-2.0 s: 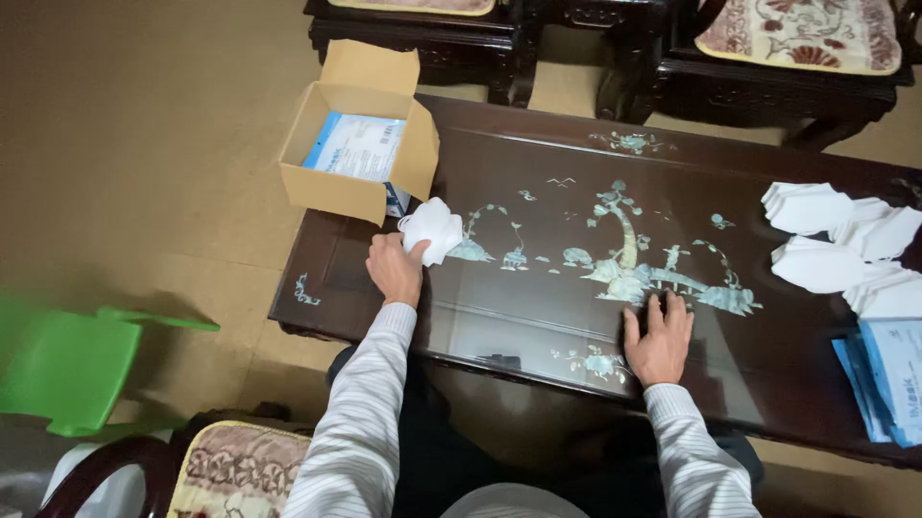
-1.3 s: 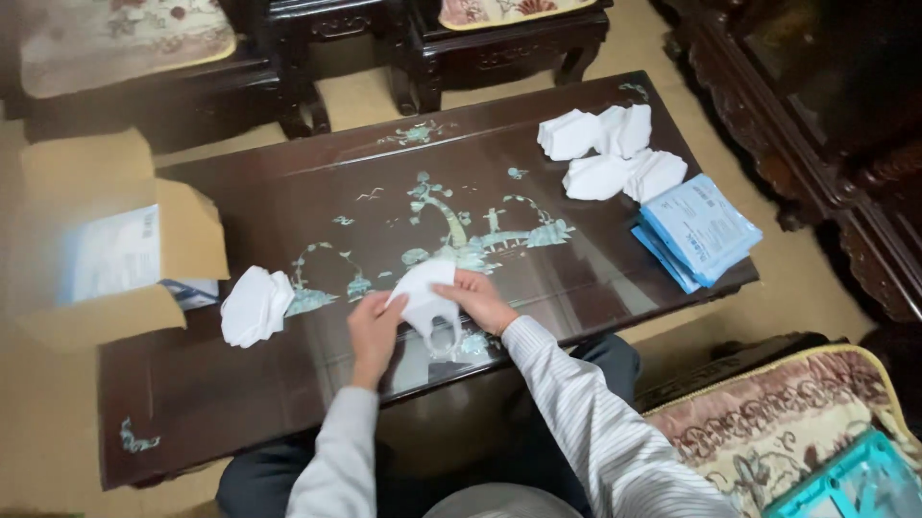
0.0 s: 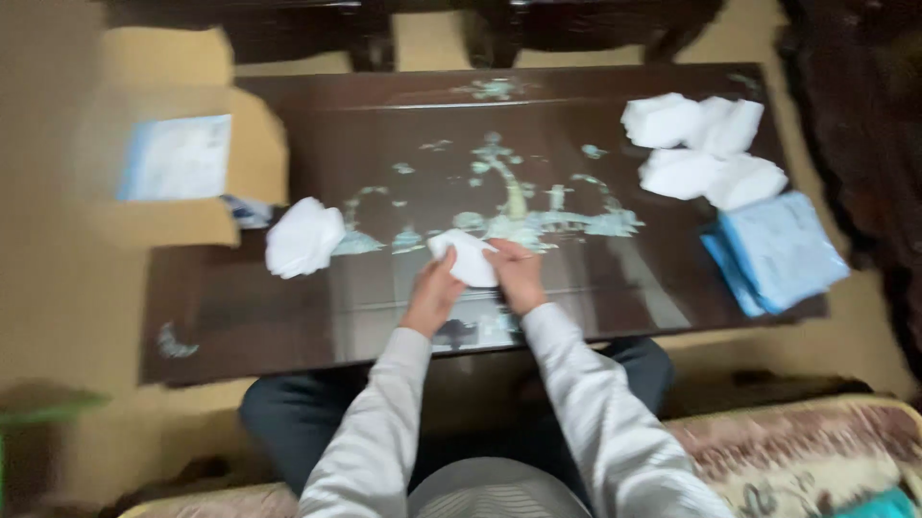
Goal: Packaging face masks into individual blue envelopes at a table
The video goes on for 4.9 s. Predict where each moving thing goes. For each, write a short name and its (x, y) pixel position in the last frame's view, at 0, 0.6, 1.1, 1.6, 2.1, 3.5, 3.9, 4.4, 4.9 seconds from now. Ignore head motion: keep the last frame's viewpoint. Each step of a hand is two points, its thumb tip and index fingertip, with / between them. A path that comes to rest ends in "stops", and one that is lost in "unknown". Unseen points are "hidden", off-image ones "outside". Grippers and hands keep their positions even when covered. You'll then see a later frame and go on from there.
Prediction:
white folded face mask: (465, 256) (460, 261) (464, 261) (467, 262) (493, 280) hidden hidden hidden hidden
blue mask envelope: (784, 249) (786, 244) (608, 241) (582, 246) (541, 257) (502, 257) (502, 256) (596, 243) (607, 243)
left hand: (454, 242)/(461, 252) (459, 255)/(452, 250) (461, 254)/(457, 250) (459, 253)/(458, 251) (493, 269)/(488, 269) (491, 258)/(484, 263) (441, 254)/(429, 251) (441, 260)/(434, 253) (303, 254)/(273, 246)
right hand: (483, 251)/(492, 241) (746, 280)/(756, 276) (576, 269)/(579, 269) (535, 264)/(550, 247) (524, 267)/(525, 271) (499, 262)/(505, 233) (482, 268)/(494, 238) (582, 249)/(585, 217) (588, 245)/(604, 222)

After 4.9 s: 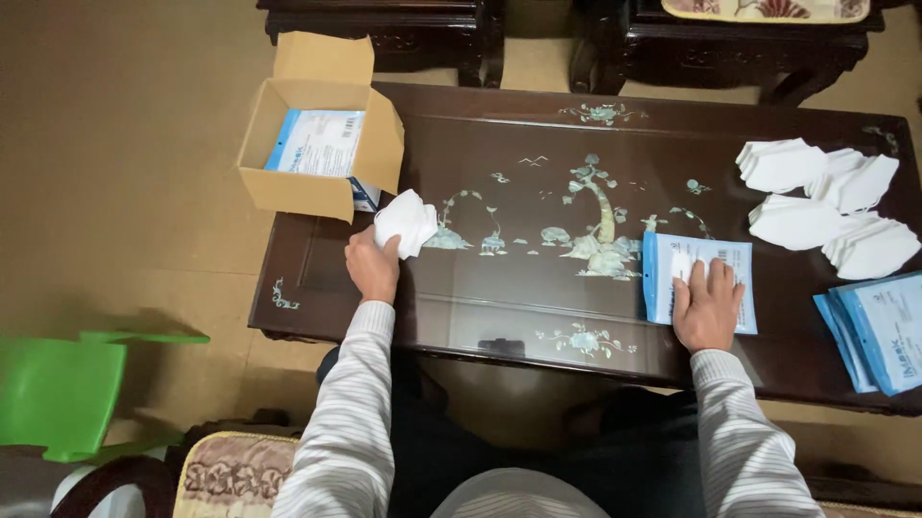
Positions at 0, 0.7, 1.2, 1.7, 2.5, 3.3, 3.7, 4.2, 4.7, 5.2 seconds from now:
blue mask envelope: (699, 282) (699, 282) (699, 282) (699, 282) (699, 282) (699, 282) (699, 279) (676, 277) (592, 279) (587, 272)
white folded face mask: (405, 222) (407, 218) (539, 261) (581, 241) (544, 250) (533, 266) (536, 268) (556, 279) (553, 284) hidden
white folded face mask: hidden hidden (538, 319) (544, 321) (410, 231) stops
left hand: (398, 240)/(373, 228) (410, 229)/(407, 226) (525, 252)/(521, 253) (532, 326)/(521, 318) (536, 258)/(531, 258) (521, 248)/(527, 254) (536, 258)/(531, 258) (554, 268)/(549, 267) (564, 282)/(558, 280) (588, 273)/(573, 275)
right hand: (675, 280)/(696, 260) (680, 283)/(730, 264) (553, 263)/(558, 266) (594, 245)/(590, 249) (545, 263)/(549, 270) (552, 265)/(561, 258) (662, 274)/(679, 264) (639, 286)/(643, 288) (569, 291)/(572, 292) (588, 278)/(603, 250)

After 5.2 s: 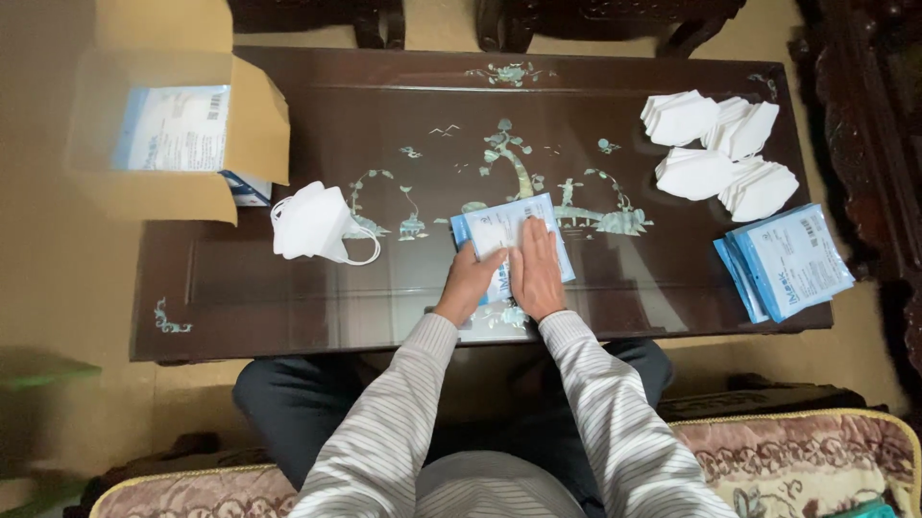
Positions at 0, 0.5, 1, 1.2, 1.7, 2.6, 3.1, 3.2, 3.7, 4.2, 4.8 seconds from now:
blue mask envelope: (511, 246) (513, 244) (512, 249) (519, 247) (634, 243) stops
white folded face mask: (314, 223) (314, 223) (314, 223) (314, 223) (314, 223) (333, 225) (476, 230) (475, 231) (478, 229) (468, 252) (468, 252)
left hand: (513, 247)/(499, 250) (500, 251)/(493, 251) (481, 249)/(476, 256) (454, 248)/(444, 242) (431, 246)/(424, 238) (334, 236)/(329, 230) (469, 235)/(466, 235) (475, 242)/(465, 247) (470, 249)/(466, 248) (420, 225)/(460, 227) (467, 243)/(462, 240)
right hand: (513, 251)/(525, 221) (511, 253)/(521, 222) (496, 256)/(509, 228) (499, 256)/(515, 227) (617, 244)/(633, 223) (620, 245)/(656, 223) (487, 237)/(490, 246) (483, 235)/(485, 244) (483, 248)/(483, 247) (484, 246)/(495, 235) (586, 249)/(614, 235)

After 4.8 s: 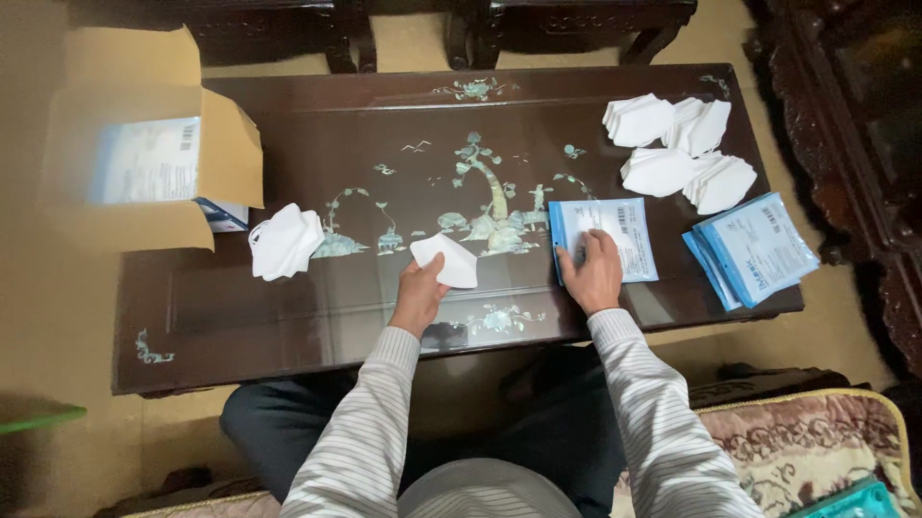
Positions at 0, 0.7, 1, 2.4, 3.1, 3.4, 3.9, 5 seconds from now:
blue mask envelope: (602, 242) (526, 247) (489, 257) (479, 256) (532, 243) (589, 236) stops
white folded face mask: (445, 260) (477, 271) (450, 266) hidden hidden hidden hidden hidden
white folded face mask: (285, 240) (285, 240) (285, 240) (285, 240) (285, 240) (285, 240) (289, 235) (380, 232)
left hand: (443, 252)/(439, 250) (481, 261)/(476, 264) (458, 263)/(452, 259) (470, 255)/(460, 253) (422, 263)/(412, 257) (424, 262)/(414, 254) (283, 258)/(257, 252) (355, 245)/(346, 237)
right hand: (559, 249)/(584, 234) (508, 258)/(513, 254) (464, 275)/(471, 275) (476, 266)/(481, 235) (513, 256)/(525, 227) (577, 244)/(583, 222) (575, 240)/(589, 217) (553, 234)/(568, 212)

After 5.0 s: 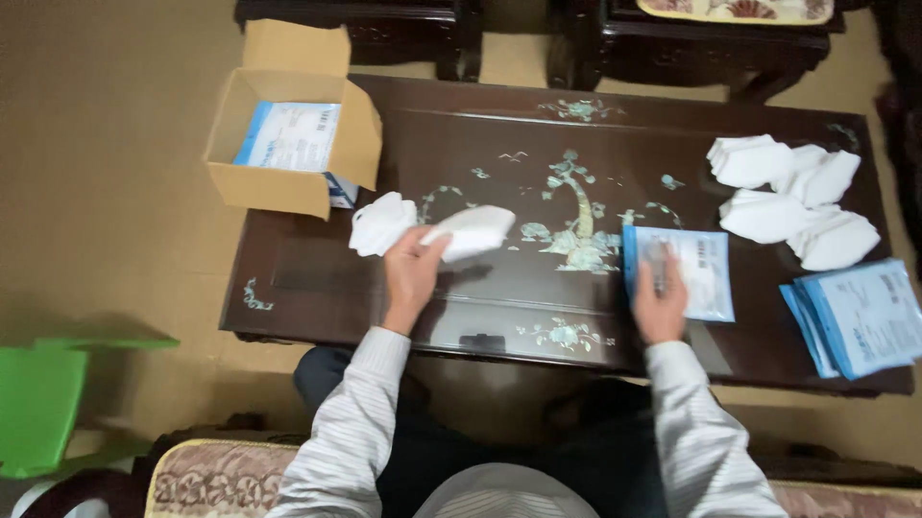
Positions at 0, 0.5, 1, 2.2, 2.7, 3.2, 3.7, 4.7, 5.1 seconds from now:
blue mask envelope: (678, 273) (678, 273) (678, 273) (678, 273) (675, 272) (592, 265) (556, 272) stops
white folded face mask: (470, 232) (533, 254) (534, 247) (518, 272) (520, 273) (541, 283) (524, 280) hidden hidden
left hand: (446, 240)/(439, 231) (526, 260)/(517, 264) (526, 263)/(522, 265) (521, 259)/(518, 261) (522, 261)/(515, 258) (539, 278)/(538, 279) (530, 252)/(538, 268) (542, 267)/(536, 271) (525, 262)/(506, 258)
right hand: (639, 263)/(659, 244) (538, 255)/(537, 265) (533, 264)/(533, 268) (589, 256)/(595, 244) (635, 273)/(646, 272) (570, 277)/(573, 277) (556, 271)/(569, 243) (551, 275)/(561, 246) (540, 276)/(555, 247)

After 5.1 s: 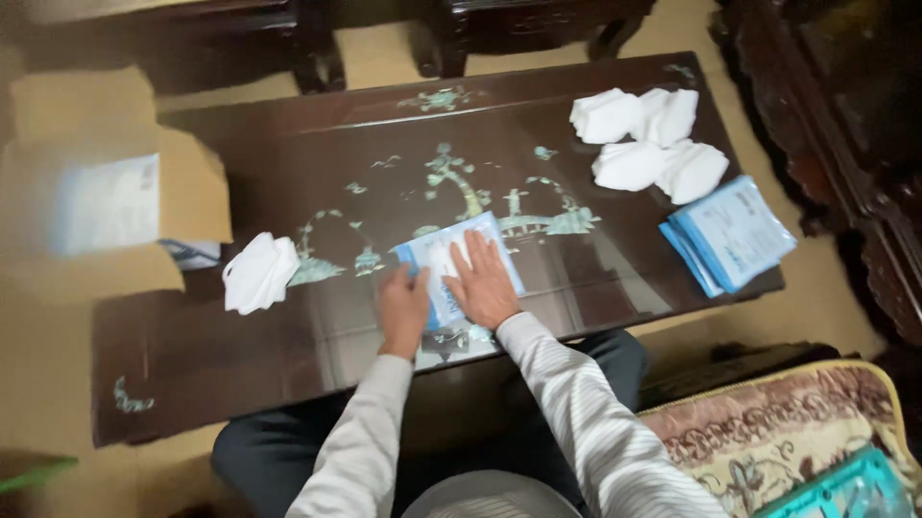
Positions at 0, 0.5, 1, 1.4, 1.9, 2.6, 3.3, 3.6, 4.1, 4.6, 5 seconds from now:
blue mask envelope: (458, 268) (552, 243) stops
white folded face mask: (259, 272) (259, 272) (259, 272) (263, 265) (277, 260) (424, 250) (421, 252) (431, 280) (416, 274) (421, 277) (424, 280)
left hand: (426, 267)/(410, 267) (403, 279)/(395, 274) (269, 277)/(253, 277) (262, 285)/(238, 285) (265, 284)/(259, 280) (411, 253)/(415, 263) (422, 269)/(422, 270) (420, 286)/(421, 272) (415, 263)/(412, 263) stops
right hand: (444, 278)/(451, 245) (538, 247)/(546, 222) (549, 240)/(558, 213) (550, 236)/(559, 213) (548, 238)/(577, 205) (444, 250)/(443, 254) (432, 265)/(433, 269) (449, 259)/(439, 261) (443, 261)/(446, 254) (516, 252)/(535, 233) (533, 246)/(539, 241)

